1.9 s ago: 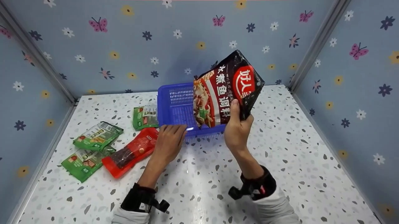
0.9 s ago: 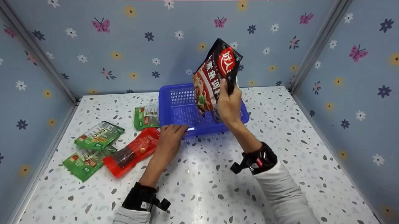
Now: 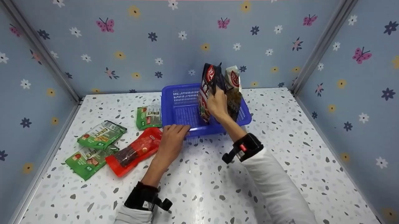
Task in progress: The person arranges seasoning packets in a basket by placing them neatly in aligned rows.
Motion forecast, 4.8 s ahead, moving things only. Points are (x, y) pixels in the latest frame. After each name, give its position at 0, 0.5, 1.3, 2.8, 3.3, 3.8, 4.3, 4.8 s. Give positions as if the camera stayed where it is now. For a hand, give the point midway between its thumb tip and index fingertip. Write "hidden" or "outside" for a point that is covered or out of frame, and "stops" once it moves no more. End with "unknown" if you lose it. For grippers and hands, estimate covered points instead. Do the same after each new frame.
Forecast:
black and red fish seasoning packet: (208, 91) (207, 95) (205, 98) (211, 100) stops
right hand: (205, 86) (205, 91) (206, 107) (206, 110) (204, 110) (207, 112) (210, 108) (213, 107)

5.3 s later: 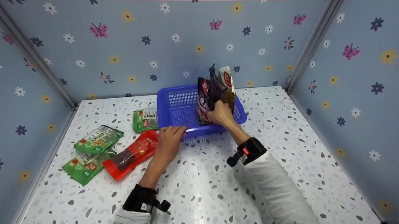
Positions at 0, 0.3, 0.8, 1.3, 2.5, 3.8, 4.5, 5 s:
black and red fish seasoning packet: (203, 100) (203, 100) (210, 94) stops
left hand: (182, 128) (182, 128) (182, 127) (182, 128) (182, 128) (134, 146) (135, 157) (128, 150)
right hand: (206, 110) (203, 110) (205, 113) (206, 116) (198, 125) stops

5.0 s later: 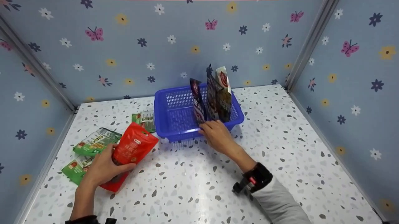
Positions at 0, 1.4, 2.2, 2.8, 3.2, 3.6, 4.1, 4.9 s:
red seasoning pouch: (128, 156) (187, 126) (199, 132) (198, 132) (203, 129) (209, 125) (208, 125) (210, 119)
left hand: (125, 152) (180, 127) (193, 133) (193, 134) (176, 122) (173, 125) (175, 130) (175, 129)
right hand: (194, 126) (193, 119) (197, 119) (197, 121) (204, 114) (212, 108) stops

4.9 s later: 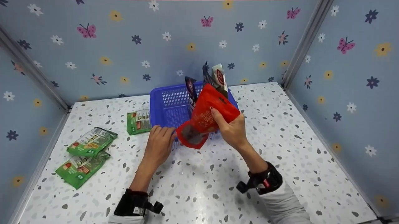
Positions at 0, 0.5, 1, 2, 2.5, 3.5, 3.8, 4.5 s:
red seasoning pouch: (206, 118) (192, 102) (171, 99) (175, 99) (178, 94) (182, 92) stops
right hand: (210, 105) (191, 95) (166, 91) (171, 96) (173, 91) (176, 89) (175, 81) (173, 73)

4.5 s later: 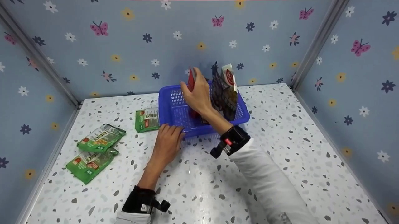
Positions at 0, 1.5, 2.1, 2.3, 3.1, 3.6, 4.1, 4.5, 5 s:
left hand: (180, 127) (180, 127) (179, 127) (173, 123) (148, 111) (152, 111) (154, 119) (152, 120) (151, 126)
right hand: (183, 72) (200, 124) stops

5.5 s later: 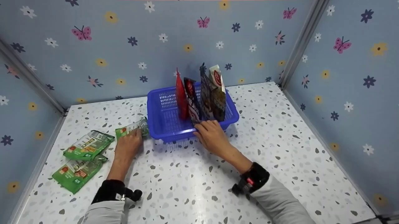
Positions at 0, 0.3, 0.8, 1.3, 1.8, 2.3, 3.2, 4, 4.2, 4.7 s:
green seasoning packet: (132, 129) (131, 128) (129, 115) (156, 113) (190, 126) (195, 136) (192, 122) (190, 118) (189, 119) (191, 134)
left hand: (132, 131) (127, 129) (117, 121) (144, 117) (179, 122) (189, 132) (175, 119) (180, 121) (177, 122) (182, 136)
right hand: (190, 126) (190, 126) (190, 127) (190, 117) (198, 112) (195, 128) (200, 115) (193, 114) (194, 115) (194, 127)

